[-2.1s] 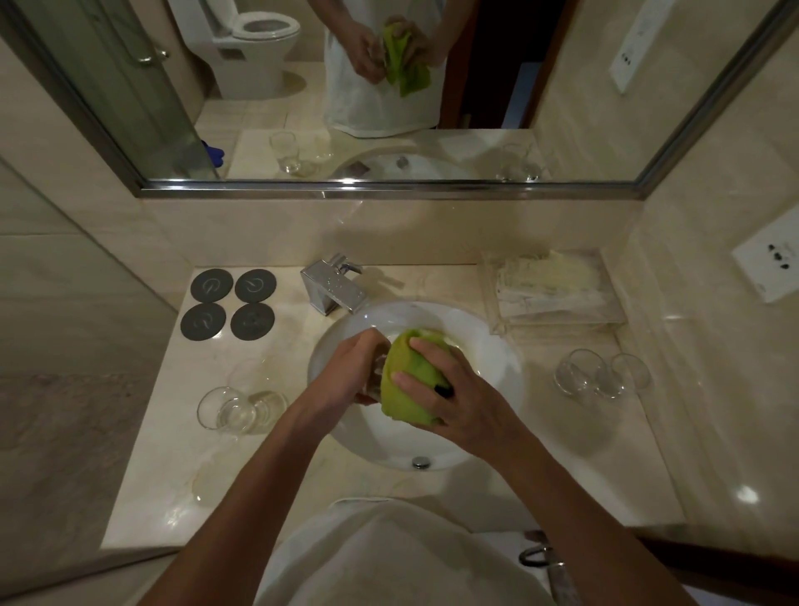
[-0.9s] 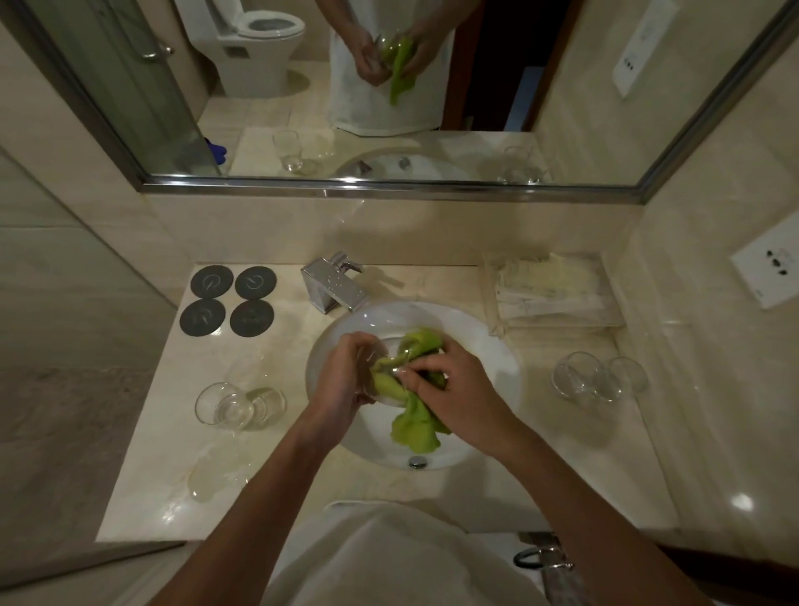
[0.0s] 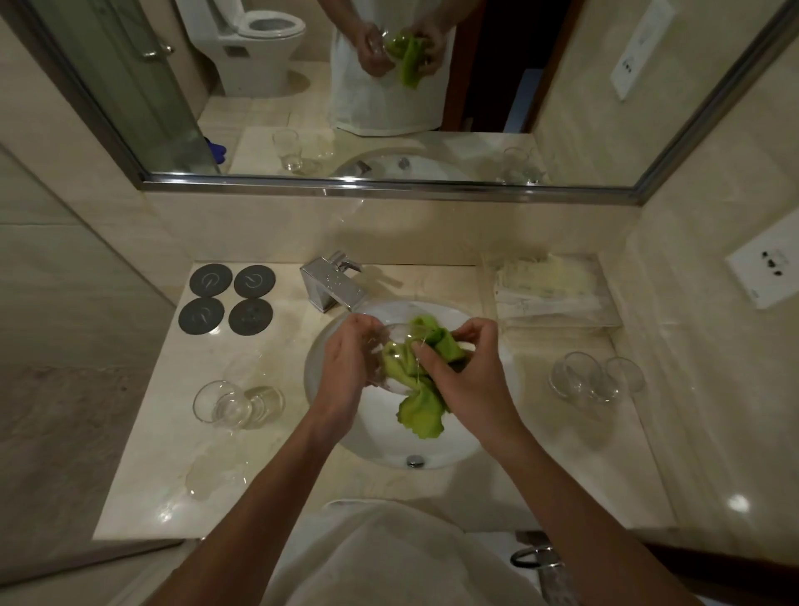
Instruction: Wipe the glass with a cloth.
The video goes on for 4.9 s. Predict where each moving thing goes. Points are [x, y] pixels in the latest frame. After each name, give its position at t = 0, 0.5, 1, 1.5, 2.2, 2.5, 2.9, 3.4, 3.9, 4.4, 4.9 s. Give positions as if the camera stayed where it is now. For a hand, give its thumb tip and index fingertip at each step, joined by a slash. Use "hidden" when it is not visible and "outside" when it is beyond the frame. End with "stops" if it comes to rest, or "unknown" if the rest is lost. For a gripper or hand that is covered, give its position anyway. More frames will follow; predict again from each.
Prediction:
green cloth: [422, 375] [425, 353] [418, 358] [430, 370] [423, 380] [425, 375] [418, 376] [424, 365] [421, 361] [421, 349] [412, 352]
clear drinking glass: [397, 357] [406, 362] [413, 382] [421, 358] [410, 392] [413, 377] [414, 396] [415, 365] [413, 388] [406, 355] [402, 341]
left hand: [368, 322]/[388, 331] [379, 321]/[386, 339] [395, 339]/[404, 386] [393, 333]/[398, 343] [415, 434]/[417, 338] [408, 407]/[414, 332] [409, 439]/[432, 374] [410, 398]/[414, 316] [399, 420]/[414, 384] [404, 382]/[397, 330] [393, 340]/[389, 308]
right hand: [414, 345]/[448, 332] [404, 372]/[416, 354] [408, 367]/[435, 363] [410, 352]/[402, 374] [403, 382]/[415, 385] [402, 377]/[405, 379] [414, 395]/[431, 375] [403, 360]/[407, 376] [414, 382]/[441, 364] [401, 348]/[411, 356] [380, 349]/[386, 360]

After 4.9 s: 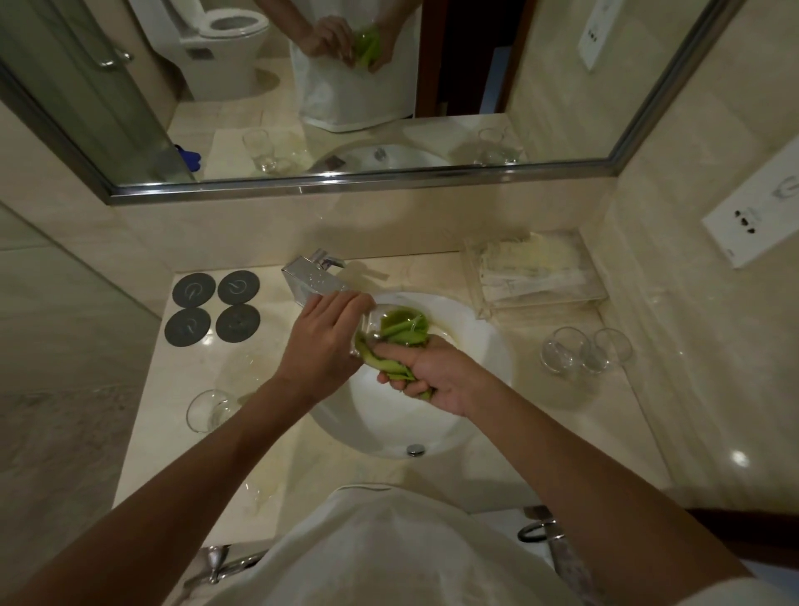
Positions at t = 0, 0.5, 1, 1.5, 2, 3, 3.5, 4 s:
green cloth: [397, 344] [390, 354] [395, 350] [377, 362] [380, 366] [481, 354] [560, 379] [675, 422]
clear drinking glass: [386, 334] [392, 376] [372, 364] [378, 356] [382, 364] [430, 360] [519, 387] [587, 414]
left hand: [377, 334]/[369, 301] [388, 415]/[401, 378] [379, 402]/[380, 373] [381, 389]/[377, 339] [376, 395]/[377, 341] [427, 394]/[424, 354] [531, 431]/[538, 347] [595, 446]/[612, 389]
right hand: [364, 344]/[372, 354] [394, 357]/[408, 345] [414, 349]/[397, 334] [421, 392]/[375, 362] [416, 383]/[371, 377] [470, 349]/[475, 360] [551, 399]/[556, 395] [661, 424]/[671, 417]

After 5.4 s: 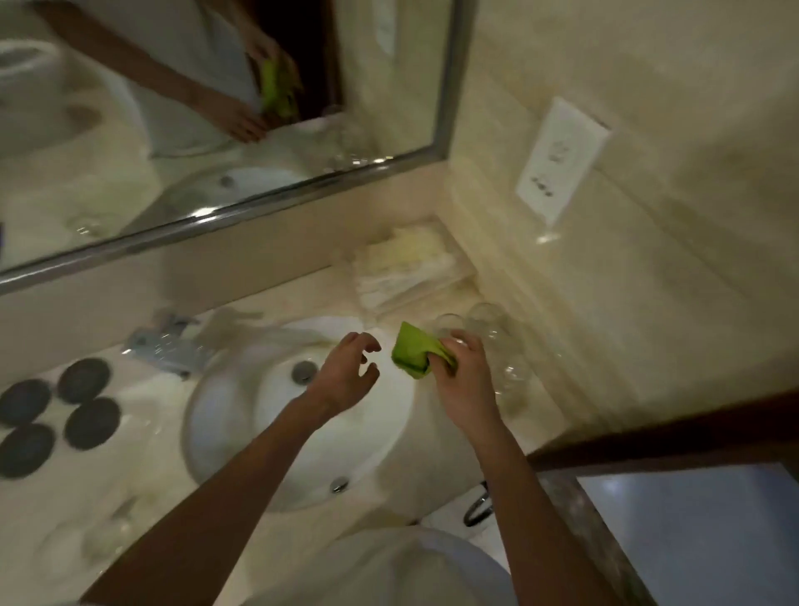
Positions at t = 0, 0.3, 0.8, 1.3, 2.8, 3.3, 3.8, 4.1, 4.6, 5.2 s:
green cloth: [418, 350] [247, 387] [172, 442] [210, 428] [257, 439] [264, 429] [224, 424] [219, 417] [215, 414] [231, 431]
clear drinking glass: [72, 547] [72, 547] [87, 533] [100, 520] [240, 428] [231, 425] [211, 424] [204, 419] hidden hidden
left hand: [372, 366]/[377, 352] [202, 431]/[203, 413] [130, 544]/[79, 501] [139, 521]/[103, 497] [196, 391]/[239, 415] [222, 391]/[230, 400] [163, 365]/[208, 386] [173, 366]/[205, 390] [182, 360]/[210, 365] [188, 363]/[214, 379]
right hand: [435, 357]/[431, 351] [264, 367]/[272, 388] [165, 421]/[187, 424] [230, 424]/[204, 409] [220, 401]/[229, 413] [227, 370]/[251, 369] [190, 426]/[202, 378] [210, 454]/[194, 379] [219, 447]/[186, 380] [197, 406]/[223, 369]

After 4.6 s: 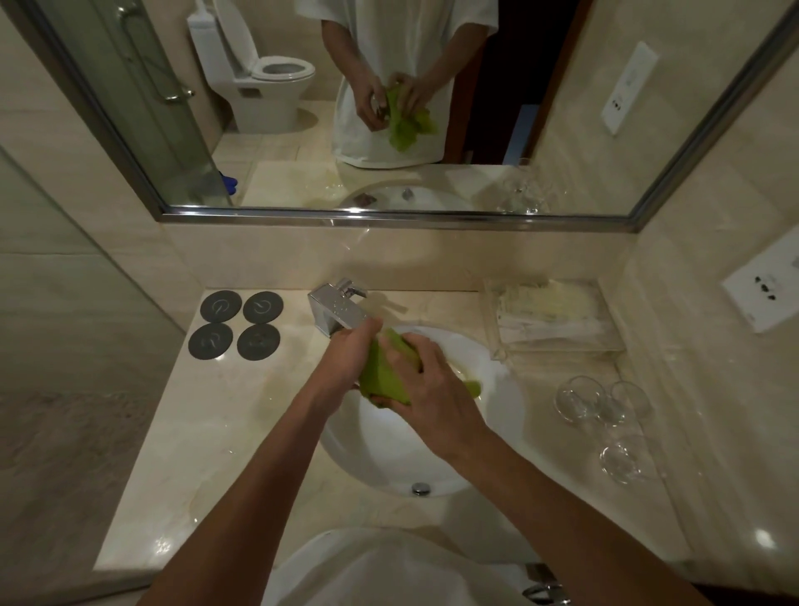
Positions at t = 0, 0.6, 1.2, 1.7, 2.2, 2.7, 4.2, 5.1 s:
green cloth: [387, 369] [406, 386] [408, 364] [409, 421] [412, 373] [412, 391] [411, 407] [412, 416]
clear drinking glass: hidden hidden hidden hidden hidden [404, 356] [414, 370] [407, 386]
left hand: [378, 316]/[389, 329] [394, 319]/[397, 341] [391, 312]/[402, 334] [416, 318]/[409, 348] [397, 315]/[400, 341] [384, 319]/[394, 340] [399, 337]/[418, 373] [407, 358]/[400, 371]
right hand: [375, 398]/[383, 332] [394, 354]/[411, 335] [390, 394]/[415, 326] [398, 390]/[419, 358] [390, 398]/[415, 338] [414, 381]/[440, 329] [383, 409]/[418, 347] [388, 422]/[404, 362]

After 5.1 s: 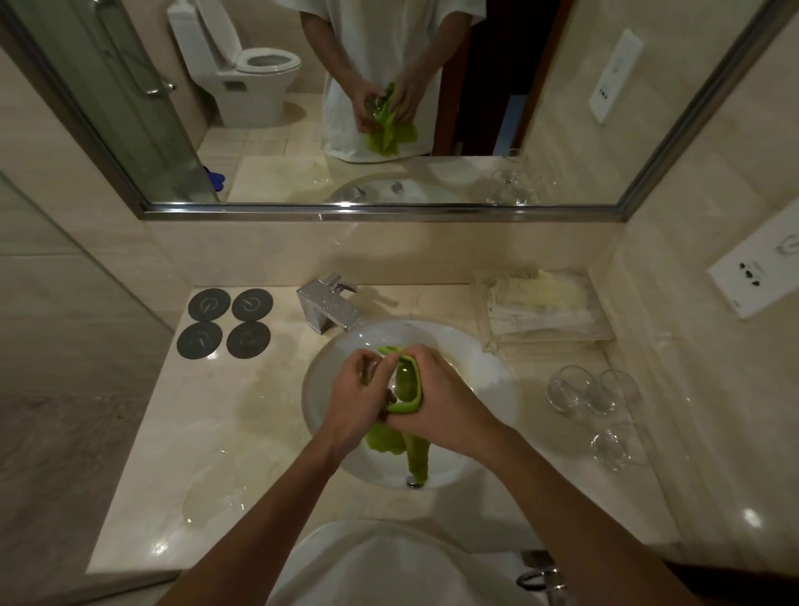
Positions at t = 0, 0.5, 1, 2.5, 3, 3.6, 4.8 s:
green cloth: [402, 410] [398, 438] [387, 399] [401, 379] [396, 392] [402, 383] [475, 374]
clear drinking glass: [397, 380] [402, 379] [385, 355] hidden hidden hidden [379, 379]
left hand: [396, 352]/[390, 365] [402, 364]/[392, 367] [377, 326]/[375, 341] [385, 326]/[387, 348] [385, 322]/[380, 348] [385, 345]/[391, 376] [351, 349]/[370, 364]
right hand: [378, 416]/[393, 356] [378, 422]/[389, 370] [376, 385]/[393, 336] [380, 408]/[394, 342] [371, 403]/[400, 336] [407, 394]/[381, 374] [489, 316]/[474, 340]

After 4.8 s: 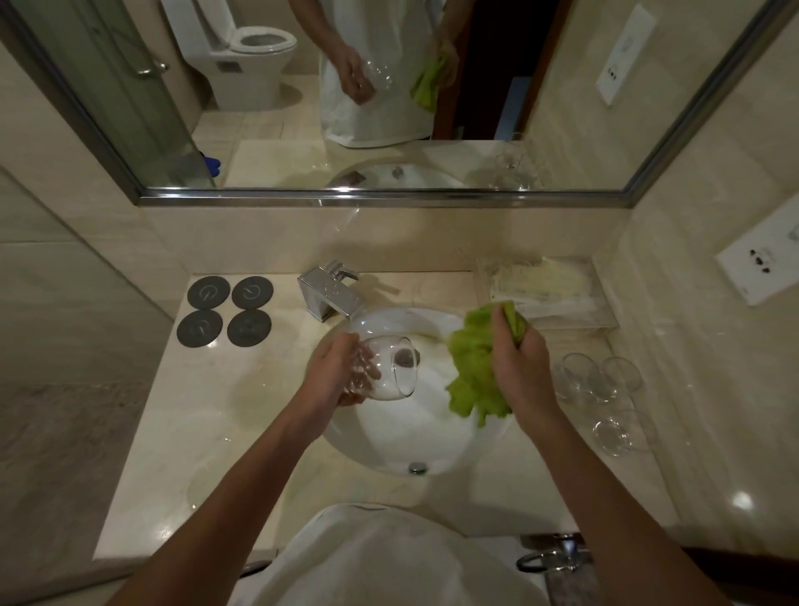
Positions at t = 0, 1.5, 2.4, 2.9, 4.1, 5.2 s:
green cloth: [481, 362] [417, 354] [423, 370] [408, 361] [403, 362] [438, 358]
clear drinking glass: [383, 367] [389, 364] [408, 358] [401, 375] [405, 375] [428, 369]
left hand: [355, 337]/[374, 352] [359, 340]/[381, 345] [380, 318]/[387, 337] [379, 352]/[401, 372] [379, 350]/[398, 382] [427, 385]/[418, 334]
right hand: [496, 304]/[479, 328] [412, 360]/[418, 344] [404, 363]/[409, 358] [399, 368]/[406, 349] [408, 359]/[395, 327] [434, 352]/[426, 340]

